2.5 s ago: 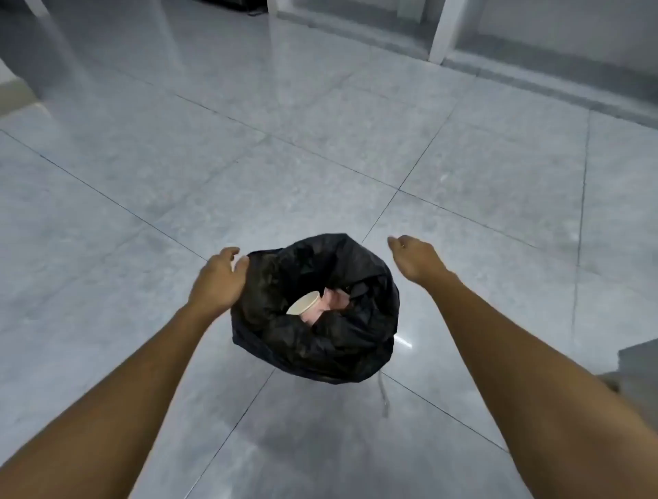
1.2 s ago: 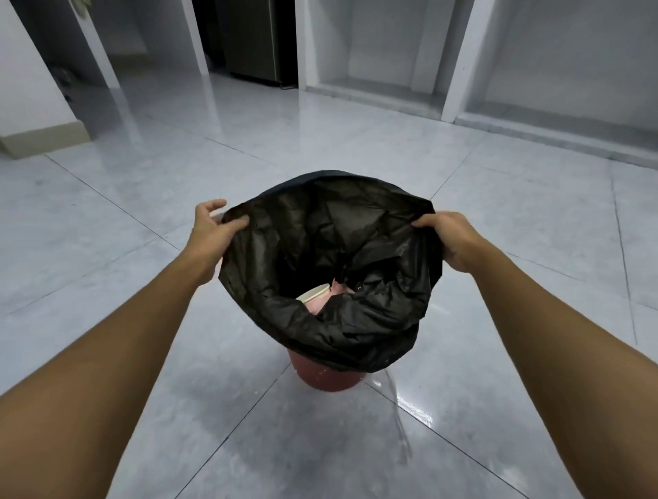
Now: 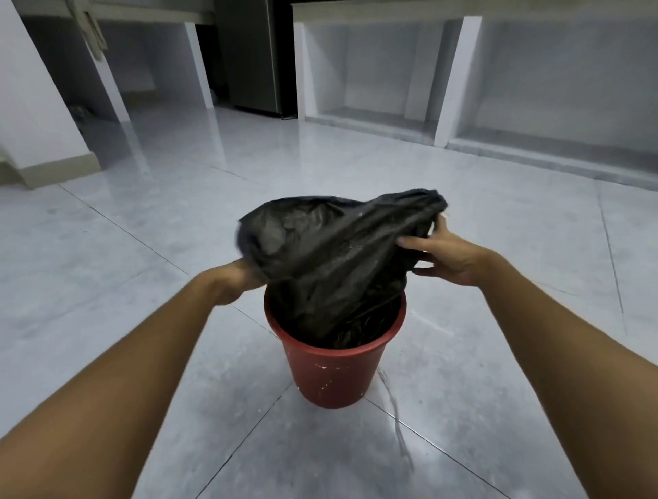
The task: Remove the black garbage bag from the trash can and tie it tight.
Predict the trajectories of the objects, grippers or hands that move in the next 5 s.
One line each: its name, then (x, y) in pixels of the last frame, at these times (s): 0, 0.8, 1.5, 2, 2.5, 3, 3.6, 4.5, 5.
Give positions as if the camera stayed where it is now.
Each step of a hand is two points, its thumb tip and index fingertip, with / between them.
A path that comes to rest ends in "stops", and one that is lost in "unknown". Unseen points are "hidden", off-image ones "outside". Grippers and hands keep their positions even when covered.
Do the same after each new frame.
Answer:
black garbage bag: (337, 265) (322, 260) (325, 273) (328, 282) (337, 272) (334, 266) (334, 263) (342, 293) (346, 286)
thin pale plastic tie string: (396, 417) (396, 417) (407, 333) (415, 264) (384, 279) (351, 291) (329, 273) (384, 270) hidden
left hand: (297, 275)/(285, 251) (318, 245)/(309, 234) unknown
right hand: (390, 242)/(411, 212) (343, 218)/(333, 215) (402, 375)/(415, 375) (414, 237)/(412, 224) (366, 249)/(363, 249) (354, 262)/(348, 269) (348, 250)/(344, 252) (411, 258)/(416, 270) (392, 173)/(400, 227)

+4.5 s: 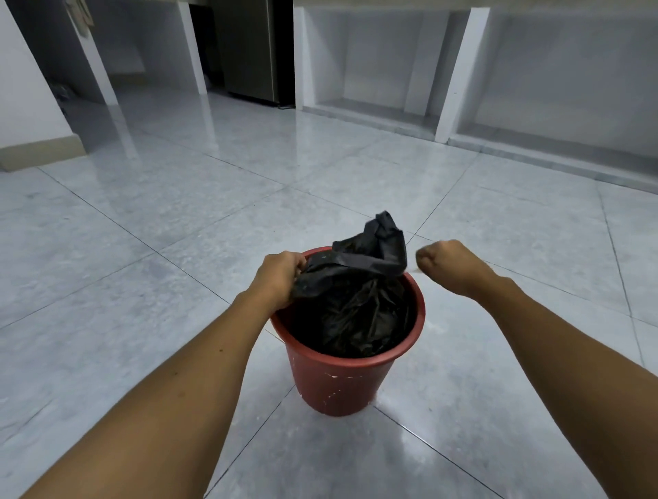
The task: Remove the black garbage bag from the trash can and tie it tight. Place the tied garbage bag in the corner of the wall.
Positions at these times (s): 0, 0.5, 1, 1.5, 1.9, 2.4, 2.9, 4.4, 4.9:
black garbage bag: (355, 293) (363, 287) (366, 295) (345, 169) hidden hidden outside outside outside
left hand: (299, 277)/(303, 279) (318, 267)/(347, 266) (352, 281)/(353, 258) (303, 120)/(298, 129) unknown
right hand: (429, 257)/(436, 270) (417, 162)/(422, 222) (402, 274)/(406, 272) (383, 114)/(374, 127) unknown

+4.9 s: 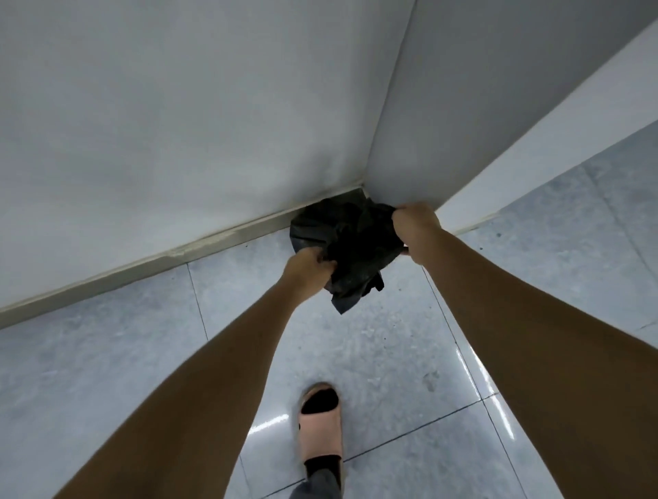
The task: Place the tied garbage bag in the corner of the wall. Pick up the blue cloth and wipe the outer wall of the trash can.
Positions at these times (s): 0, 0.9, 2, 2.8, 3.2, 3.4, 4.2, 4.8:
black garbage bag: (347, 245) outside hidden hidden hidden hidden hidden hidden

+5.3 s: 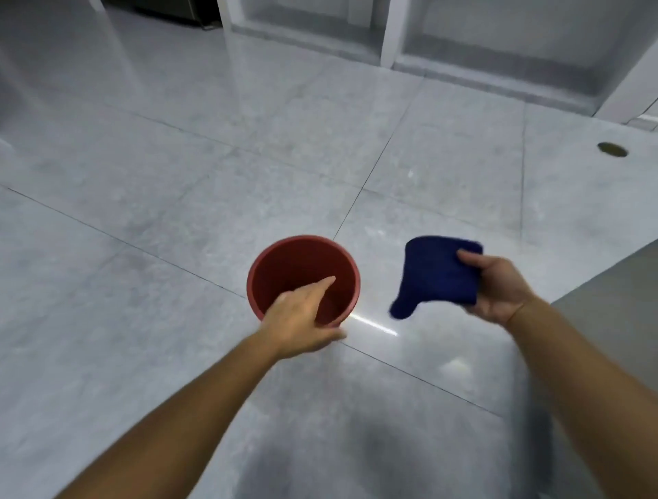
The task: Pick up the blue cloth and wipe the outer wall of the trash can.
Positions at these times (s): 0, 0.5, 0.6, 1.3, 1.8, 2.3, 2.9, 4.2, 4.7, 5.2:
red plastic trash can: (302, 278) (300, 300) (301, 308) (299, 317) (300, 312) (304, 302) (309, 296) (322, 307) (325, 327) (314, 322)
dark blue cloth: (437, 273) (385, 305) (378, 310) (310, 279) (322, 294) (335, 294) (327, 286) (347, 302) (351, 306) (336, 305)
left hand: (345, 330)/(333, 276) (299, 314)/(287, 311) (300, 301)/(287, 307) (290, 279)/(306, 278) (292, 277)/(301, 275) (291, 282)/(288, 296) (311, 290)/(306, 307) (315, 285)/(307, 304) (316, 285)/(314, 304) (315, 281)/(301, 307)
right hand: (454, 261)/(434, 264) (392, 289)/(390, 291) (384, 288)/(382, 290) (306, 292)/(307, 262) (316, 288)/(322, 261) (329, 279)/(334, 262) (329, 263)/(331, 249) (352, 281)/(354, 269) (352, 284)/(354, 276) (335, 279)/(335, 267)

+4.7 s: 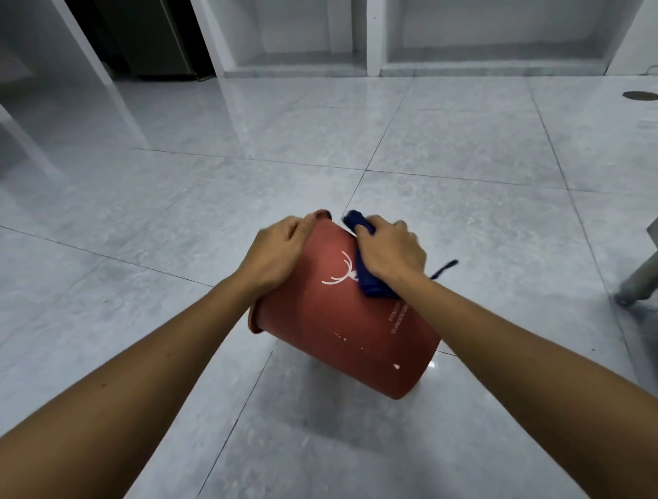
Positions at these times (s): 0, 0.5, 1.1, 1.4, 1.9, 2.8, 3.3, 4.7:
red plastic trash can: (339, 303) (323, 297) (331, 276) (324, 271) (335, 254) (321, 260) (325, 257) (339, 261)
dark blue cloth: (368, 262) (345, 255) (385, 274) (343, 252) (365, 257) (376, 283) (383, 291) (396, 280)
left hand: (309, 213)/(311, 246) (305, 200)/(288, 235) (321, 227)/(319, 227) (306, 194)/(300, 232) (295, 224)/(288, 248) (268, 233)/(262, 252) (293, 210)/(283, 234) (343, 212)/(324, 238)
right hand: (364, 223)/(366, 221) (336, 207)/(336, 201) (393, 234)/(393, 236) (353, 213)/(357, 207) (379, 216)/(382, 207) (387, 241)/(385, 239) (393, 250)/(398, 236) (408, 239)/(398, 245)

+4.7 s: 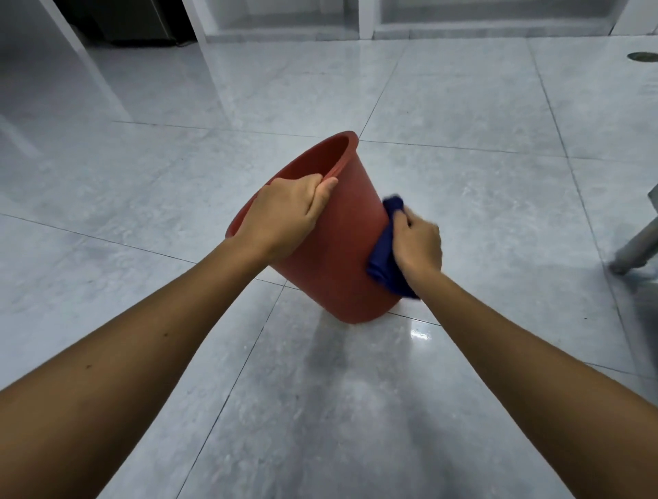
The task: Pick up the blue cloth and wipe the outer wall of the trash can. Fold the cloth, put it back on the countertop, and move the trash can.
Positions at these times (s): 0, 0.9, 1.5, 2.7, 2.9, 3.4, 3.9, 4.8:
red plastic trash can: (327, 231) (319, 237) (318, 238) (328, 243) (331, 242) (357, 261) (268, 248) (249, 229)
dark blue cloth: (389, 252) (337, 226) (339, 213) (353, 204) (408, 258) (432, 233) (352, 214) (398, 178)
left hand: (330, 177)/(311, 207) (280, 201)/(295, 150) (298, 176)/(310, 132) (293, 205)/(294, 157) (299, 195)/(300, 149) (279, 195)/(283, 198) (192, 235)/(191, 210) (376, 177)/(328, 140)
right hand: (401, 209)/(391, 215) (331, 185)/(329, 156) (340, 171)/(333, 155) (343, 163)/(354, 185) (394, 211)/(400, 239) (433, 167)/(408, 202) (340, 168)/(355, 166) (410, 149)/(432, 123)

